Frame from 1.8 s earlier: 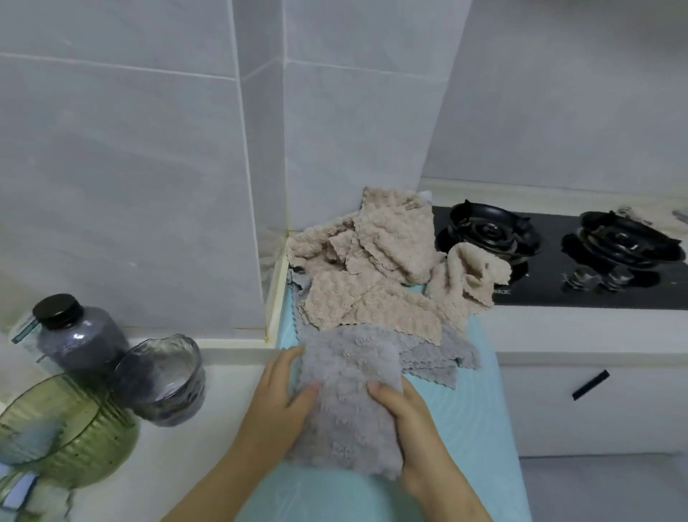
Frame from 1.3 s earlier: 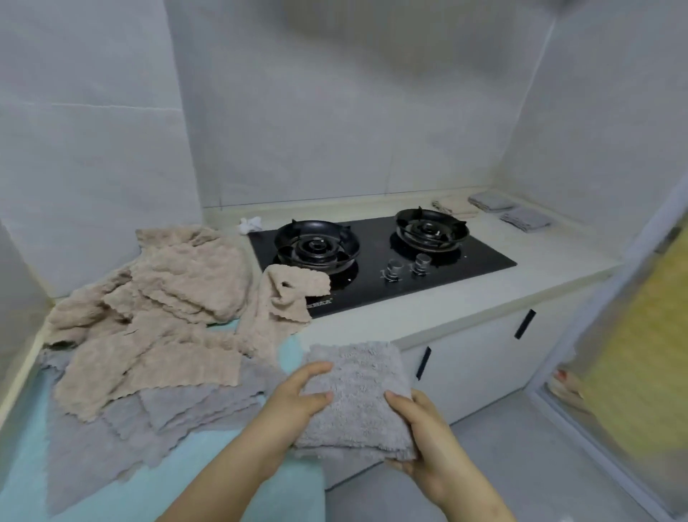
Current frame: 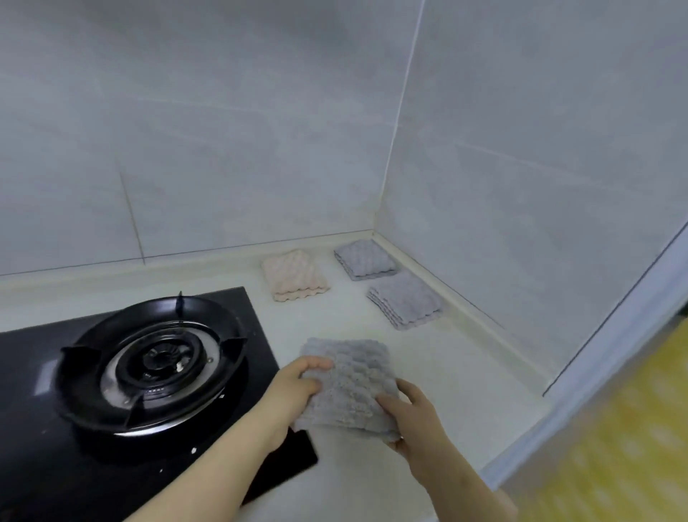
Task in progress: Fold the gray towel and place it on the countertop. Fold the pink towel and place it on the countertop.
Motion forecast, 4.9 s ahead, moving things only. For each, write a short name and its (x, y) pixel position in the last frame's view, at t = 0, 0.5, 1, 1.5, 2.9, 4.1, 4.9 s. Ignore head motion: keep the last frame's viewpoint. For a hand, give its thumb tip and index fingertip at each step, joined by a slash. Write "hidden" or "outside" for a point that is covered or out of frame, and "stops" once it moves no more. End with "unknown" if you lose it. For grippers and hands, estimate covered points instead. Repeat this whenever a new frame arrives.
gray towel: (347, 385) (334, 322) (328, 326) (317, 318) stops
left hand: (317, 383)/(334, 368) (310, 335)/(315, 311) (308, 333)/(301, 312) (155, 425)/(169, 396) unknown
right hand: (377, 393)/(379, 379) (356, 326)/(351, 312) (356, 331)/(352, 318) (195, 378)/(182, 379) unknown

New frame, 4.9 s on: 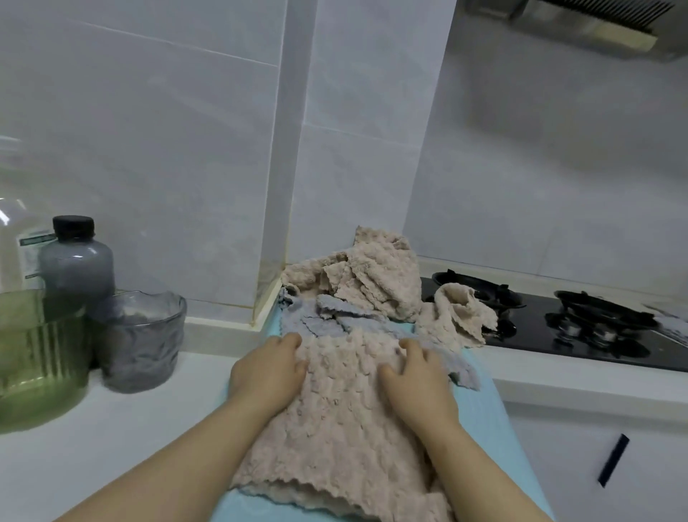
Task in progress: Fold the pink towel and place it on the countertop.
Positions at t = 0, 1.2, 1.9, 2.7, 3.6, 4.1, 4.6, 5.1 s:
pink towel: (344, 422) (360, 394) (367, 412) (368, 373) (362, 374) (371, 390) (366, 430) (359, 416)
left hand: (303, 352)/(301, 337) (338, 359)/(331, 331) (303, 437)/(306, 410) (295, 384)/(295, 389) (261, 362)/(270, 344) (266, 355)/(279, 363) (257, 344)/(269, 357) (274, 349)/(271, 347)
right hand: (386, 358)/(398, 336) (400, 351)/(405, 331) (413, 422)/(423, 440) (438, 441)/(431, 429) (451, 427)/(439, 378) (472, 395)/(459, 408) (474, 398)/(469, 412) (442, 386)/(445, 398)

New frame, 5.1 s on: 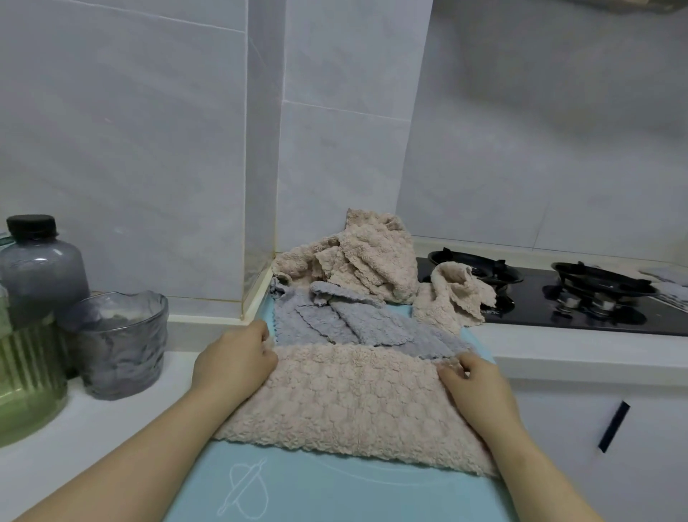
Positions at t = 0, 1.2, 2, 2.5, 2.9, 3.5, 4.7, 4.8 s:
pink towel: (357, 404) (371, 396) (372, 365) (371, 370) (375, 369) (331, 366) stops
left hand: (266, 340)/(263, 337) (292, 364)/(296, 360) (317, 358)/(320, 313) (321, 353)/(305, 309) (353, 396)/(350, 354) (291, 305)/(301, 306) (321, 363)/(318, 330) (315, 362)/(315, 328)
right hand: (441, 366)/(446, 378) (467, 382)/(474, 346) (477, 356)/(478, 317) (459, 363)/(483, 339) (447, 372)/(470, 379) (331, 295)/(342, 310) (343, 332)/(368, 310) (339, 340)/(353, 328)

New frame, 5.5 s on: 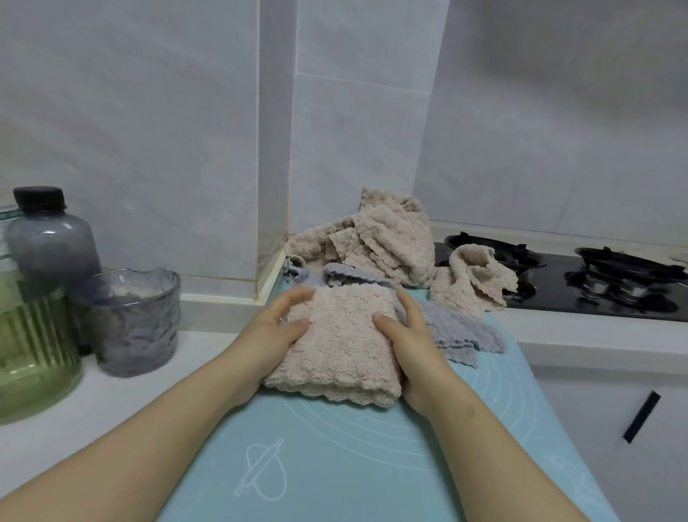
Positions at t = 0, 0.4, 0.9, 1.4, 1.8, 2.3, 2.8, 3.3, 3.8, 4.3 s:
pink towel: (340, 344) (344, 326) (589, 298) outside outside outside outside outside outside hidden
left hand: (310, 318)/(327, 294) (322, 330)/(321, 302) (519, 323)/(509, 286) outside outside outside outside outside outside outside
right hand: (373, 309)/(389, 285) (356, 316)/(349, 303) (569, 342)/(561, 309) outside outside outside outside outside outside outside

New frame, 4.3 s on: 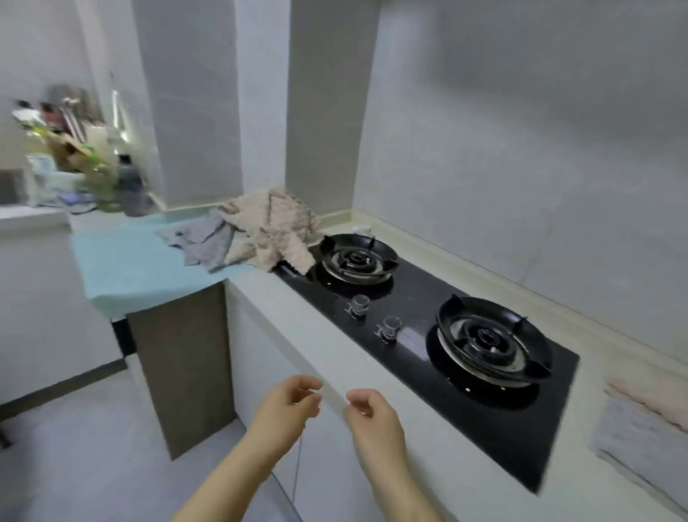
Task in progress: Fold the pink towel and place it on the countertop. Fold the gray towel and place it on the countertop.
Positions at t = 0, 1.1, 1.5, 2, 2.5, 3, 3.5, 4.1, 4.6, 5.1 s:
gray towel: (201, 238) (193, 218) (207, 223) (208, 239) (206, 232) (211, 232) (203, 243) (201, 238) (191, 228) (133, 200)
left hand: (317, 395)/(326, 386) (157, 227)/(163, 225) (188, 229)/(197, 227) (192, 234)/(201, 234) (185, 227)/(179, 229) (187, 204)/(183, 205) (192, 223)/(203, 226) (193, 219)/(194, 215) (183, 223)/(191, 214) (103, 155)/(103, 156)
right hand: (349, 406)/(343, 396) (185, 233)/(191, 228) (193, 227)/(218, 224) (194, 224)/(206, 234) (195, 227)/(198, 226) (207, 218)/(224, 220) (193, 222)/(188, 223) (191, 230)/(191, 222) (173, 214)/(168, 208) (114, 175)/(104, 162)

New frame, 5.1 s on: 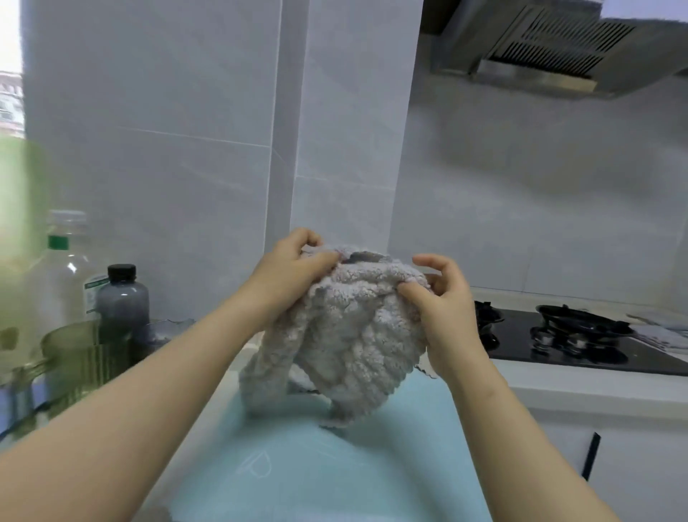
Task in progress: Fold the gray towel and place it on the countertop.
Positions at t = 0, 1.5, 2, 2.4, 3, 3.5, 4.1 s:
gray towel: (344, 332) (328, 431) (331, 418) (332, 409) (347, 381) (339, 387) (346, 372)
left hand: (343, 251)/(328, 255) (302, 346)/(311, 339) (303, 483)/(301, 445) (271, 469)/(280, 461) (289, 331)/(283, 338) (298, 346)/(298, 334) (290, 319)/(289, 323)
right hand: (398, 283)/(409, 258) (390, 363)/(387, 354) (345, 487)/(349, 456) (372, 485)/(363, 482) (400, 352)/(397, 357) (385, 363)/(392, 356) (396, 339)/(407, 341)

